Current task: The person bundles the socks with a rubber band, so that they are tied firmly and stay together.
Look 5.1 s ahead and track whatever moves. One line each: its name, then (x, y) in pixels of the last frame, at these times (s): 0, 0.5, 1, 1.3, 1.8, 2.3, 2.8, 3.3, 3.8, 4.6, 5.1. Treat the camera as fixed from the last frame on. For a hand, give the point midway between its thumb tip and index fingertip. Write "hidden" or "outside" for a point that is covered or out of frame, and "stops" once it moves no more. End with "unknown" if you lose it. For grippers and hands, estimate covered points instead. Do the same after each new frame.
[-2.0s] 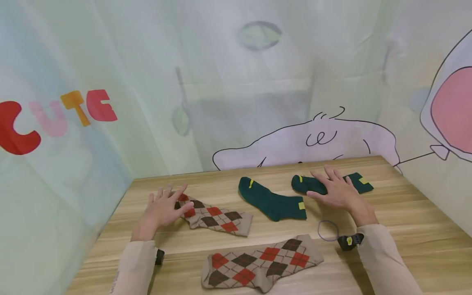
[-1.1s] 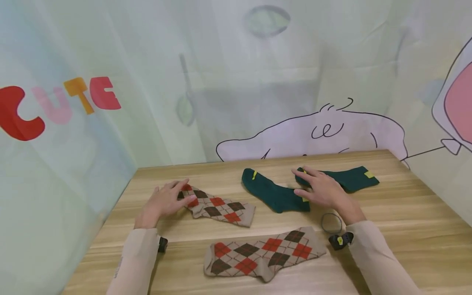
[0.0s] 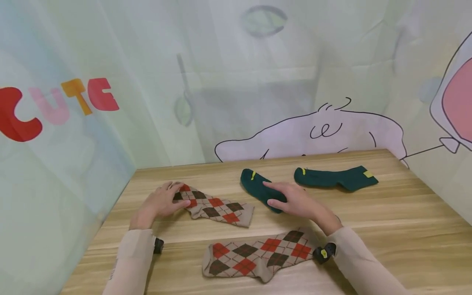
beige argyle sock: (214, 209) (214, 209) (214, 209) (214, 209) (214, 209) (216, 207) (222, 206) (234, 202) (247, 206) (260, 233) (262, 245)
left hand: (179, 191) (176, 192) (172, 194) (173, 194) (173, 192) (172, 188) (176, 186) (180, 189) (181, 197) (191, 217) (192, 231)
right hand: (256, 191) (247, 201) (243, 211) (244, 215) (245, 213) (247, 208) (253, 197) (267, 184) (286, 181) (307, 199) (306, 213)

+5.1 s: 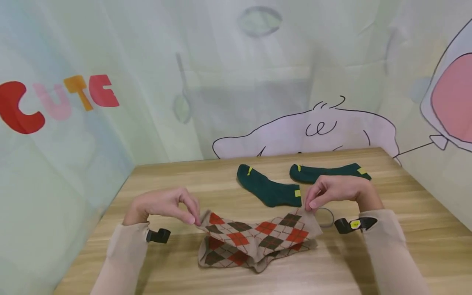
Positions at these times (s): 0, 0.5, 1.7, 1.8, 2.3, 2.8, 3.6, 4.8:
left hand: (189, 222) (186, 229) (185, 233) (185, 234) (188, 238) (196, 233) (206, 240) (207, 236)
right hand: (299, 207) (298, 212) (294, 219) (293, 222) (293, 223) (293, 223) (290, 223) (288, 226)

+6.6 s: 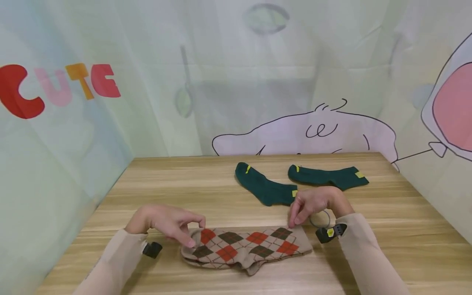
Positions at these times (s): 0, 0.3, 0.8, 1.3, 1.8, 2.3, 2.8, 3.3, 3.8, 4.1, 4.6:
left hand: (189, 237) (187, 233) (189, 232) (187, 238) (198, 229) (209, 209) (221, 195) (225, 184) (228, 180) stops
right hand: (284, 224) (283, 224) (283, 224) (283, 223) (281, 218) (281, 201) (282, 190) (284, 182) (283, 184) stops

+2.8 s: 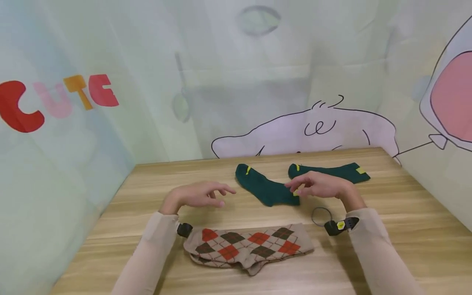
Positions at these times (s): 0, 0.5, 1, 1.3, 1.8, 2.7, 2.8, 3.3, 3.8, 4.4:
left hand: (221, 197) (225, 186) (228, 182) (232, 183) (232, 181) (230, 182) (230, 182) (229, 182) (227, 178) (223, 180)

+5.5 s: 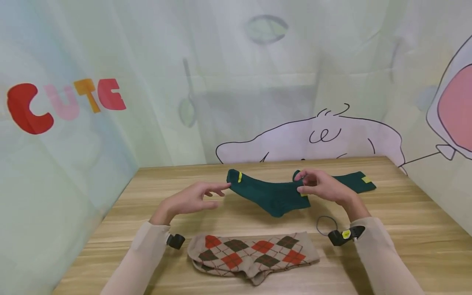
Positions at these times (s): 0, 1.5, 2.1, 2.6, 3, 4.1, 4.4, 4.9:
dark green sock: (269, 196) (269, 223) (269, 243) (268, 251) stops
left hand: (219, 193) (209, 226) (206, 248) (207, 248) (207, 246) (204, 242) (204, 237) (206, 243)
right hand: (287, 185) (285, 204) (285, 219) (287, 225) (289, 226) (292, 226) stops

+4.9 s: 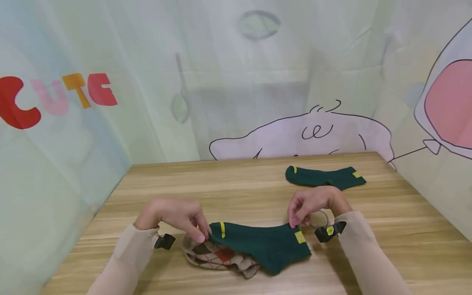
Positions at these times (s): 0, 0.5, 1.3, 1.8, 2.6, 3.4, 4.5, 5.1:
dark green sock: (326, 177) (326, 177) (326, 177) (326, 177) (326, 177) (326, 177) (316, 172) (294, 175)
left hand: (199, 238) (198, 243) (205, 234) (209, 228) (224, 202) (234, 190) (241, 192) (241, 192)
right hand: (284, 224) (284, 223) (278, 201) (289, 178) (302, 170) (314, 169) (311, 177) (291, 185)

